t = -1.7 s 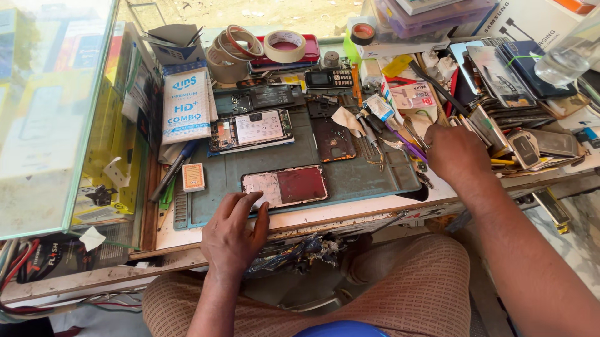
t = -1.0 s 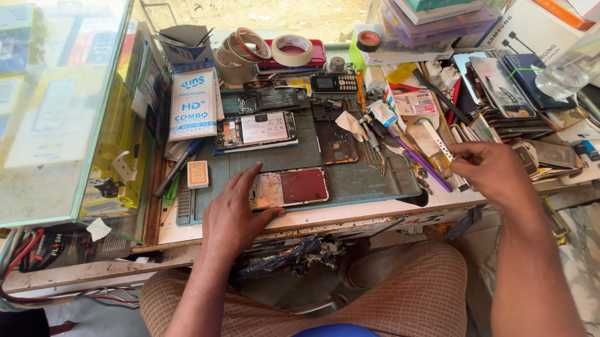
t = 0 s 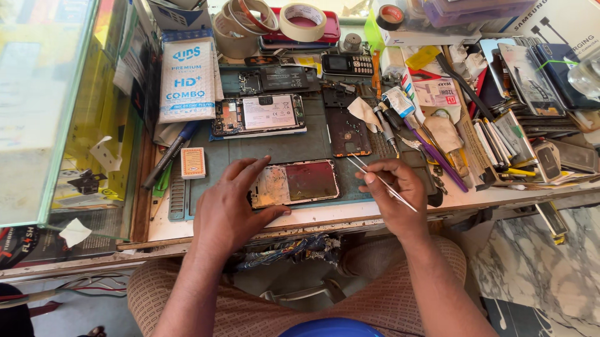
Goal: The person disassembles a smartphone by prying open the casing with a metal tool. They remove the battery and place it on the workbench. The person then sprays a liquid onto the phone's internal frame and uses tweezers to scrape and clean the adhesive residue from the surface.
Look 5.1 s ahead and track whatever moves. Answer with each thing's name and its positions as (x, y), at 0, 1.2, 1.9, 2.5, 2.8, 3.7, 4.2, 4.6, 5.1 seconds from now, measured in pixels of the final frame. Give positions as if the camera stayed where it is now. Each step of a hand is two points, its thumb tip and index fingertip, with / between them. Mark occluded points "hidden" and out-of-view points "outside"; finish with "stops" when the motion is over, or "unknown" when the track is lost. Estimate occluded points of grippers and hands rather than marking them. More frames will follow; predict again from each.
metal tweezers: (383, 184) (380, 186) (383, 191) (378, 196) (373, 197) (357, 202) (355, 195) (358, 196) (365, 198)
phone frame with pink and dark red panel: (293, 183) (297, 181) (292, 194) (302, 193) (298, 195) stops
left hand: (288, 214)/(267, 157) (273, 214)/(283, 152) (273, 225)/(273, 169) (312, 223)/(291, 171) (308, 215)/(285, 174) stops
right hand: (369, 177)/(371, 170) (365, 180)/(367, 173) (366, 184)/(369, 176) (355, 185)/(357, 179) (350, 187)/(352, 180) (338, 190)/(339, 179) (338, 184)/(336, 171) (339, 185)/(339, 175) (344, 190)/(347, 178)

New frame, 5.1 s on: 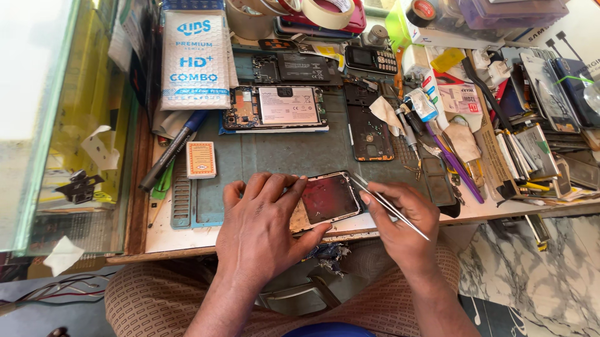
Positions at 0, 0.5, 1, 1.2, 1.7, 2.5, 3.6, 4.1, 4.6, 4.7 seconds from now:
metal tweezers: (390, 208) (386, 213) (380, 215) (378, 211) (384, 197) (368, 193) (402, 196) (425, 229) (419, 294) (415, 293)
phone frame with pink and dark red panel: (314, 203) (312, 204) (312, 203) (312, 203) (312, 203) (310, 203) (315, 203) (327, 204) stops
left hand: (325, 228)/(299, 179) (326, 228)/(300, 178) (325, 228)/(299, 178) (325, 229)/(299, 178) (325, 230)/(298, 180) (325, 228)/(302, 177) (326, 231)/(303, 159) (341, 241)/(332, 167) (362, 295)/(352, 297) (358, 297)/(343, 303)
right hand: (365, 198)/(371, 185) (361, 197)/(366, 190) (359, 195)/(366, 189) (358, 192)/(363, 186) (360, 186)/(363, 178) (342, 190)/(344, 180) (374, 190)/(376, 180) (395, 227)/(396, 216) (389, 308)/(388, 294) (390, 310)/(387, 294)

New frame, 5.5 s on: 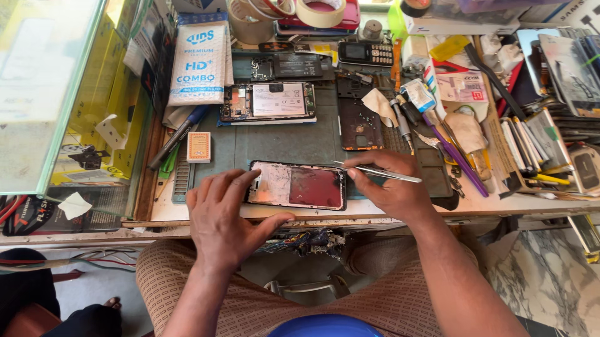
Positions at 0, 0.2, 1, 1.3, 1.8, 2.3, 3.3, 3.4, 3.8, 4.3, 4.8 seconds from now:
metal tweezers: (378, 172) (377, 173) (352, 170) (320, 168) (279, 163) (275, 158) (281, 155) (287, 149) stops
phone frame with pink and dark red panel: (296, 186) (293, 186) (288, 186) (286, 186) (282, 186) stops
left hand: (292, 215)/(255, 172) (293, 212)/(249, 168) (287, 209)/(246, 171) (285, 208)/(245, 172) (282, 209)/(242, 171) (283, 211)/(234, 171) (284, 212)/(236, 189) (281, 213)/(233, 182) (240, 172)/(234, 170) stops
right hand: (351, 172)/(350, 164) (352, 174)/(350, 165) (327, 174)/(325, 162) (296, 173)/(292, 162) (255, 170)/(251, 159) (253, 168)/(250, 155) (258, 165)/(255, 156) (261, 160)/(259, 153) stops

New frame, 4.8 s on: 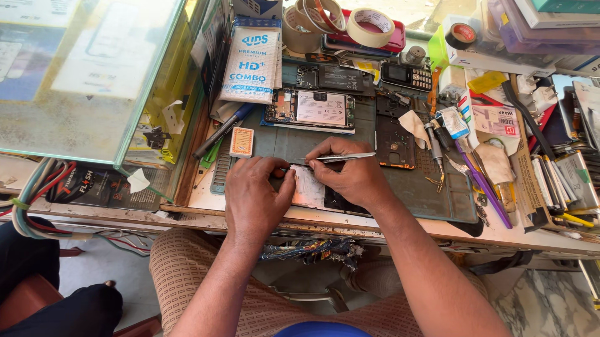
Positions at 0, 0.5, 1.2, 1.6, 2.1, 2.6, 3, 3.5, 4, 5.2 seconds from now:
metal tweezers: (339, 158) (339, 157) (339, 158) (340, 160) (340, 154) (369, 168) (373, 176) (370, 174) (357, 170) (342, 171)
left hand: (291, 173)/(283, 170) (290, 172)/(282, 170) (292, 173)/(284, 171) (292, 173)/(285, 171) (289, 173)/(283, 170) (299, 165)/(297, 161) (300, 156)/(302, 157) (293, 166)/(286, 162) (314, 212)/(281, 159) (315, 213)/(284, 170)
right hand: (312, 165)/(312, 159) (311, 164)/(311, 158) (311, 165)/(312, 160) (310, 165)/(313, 159) (311, 163)/(315, 157) (340, 168)/(342, 161) (345, 172)/(348, 165) (342, 171)/(344, 165) (330, 174)/(329, 165) (320, 177)/(316, 167)

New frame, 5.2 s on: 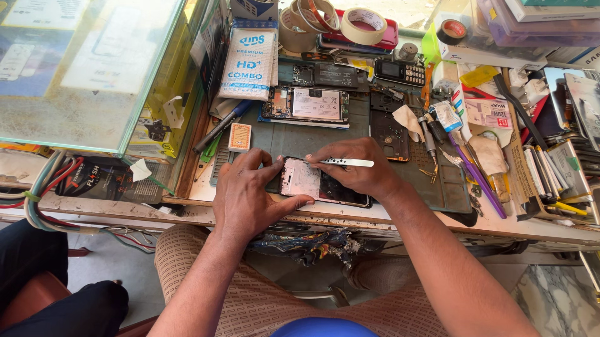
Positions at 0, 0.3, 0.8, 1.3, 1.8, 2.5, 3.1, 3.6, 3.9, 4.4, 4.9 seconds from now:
metal tweezers: (337, 162) (334, 162) (331, 161) (348, 156) (356, 158) (348, 160) (349, 162) (348, 163) (355, 154) (356, 172) (340, 177)
left hand: (311, 203)/(281, 163) (312, 203)/(282, 162) (310, 202)/(281, 162) (311, 203)/(281, 161) (309, 168)/(302, 167) (305, 194)/(282, 165) stops
right hand: (315, 168)/(311, 159) (314, 168)/(310, 159) (313, 165)/(307, 155) (321, 163)/(320, 153) (330, 171)/(331, 159) (324, 166)/(322, 158) (323, 166)/(321, 158) (322, 166)/(322, 159) (325, 164)/(328, 153) (332, 172)/(332, 165) (321, 174)/(317, 166)

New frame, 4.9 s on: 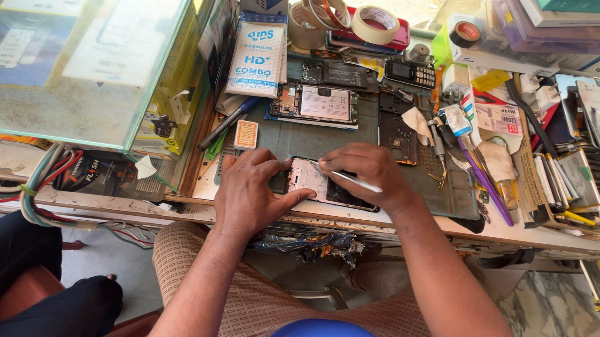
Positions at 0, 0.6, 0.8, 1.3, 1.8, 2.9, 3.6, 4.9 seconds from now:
metal tweezers: (348, 178) (349, 177) (334, 177) (340, 178) (342, 177) (358, 180) stops
right hand: (328, 174)/(324, 166) (326, 173)/(327, 168) (319, 173)/(316, 166) (321, 173)/(321, 166) (324, 174)/(326, 166) (333, 175)/(338, 168) (331, 174)/(332, 165) (334, 175)/(337, 170)

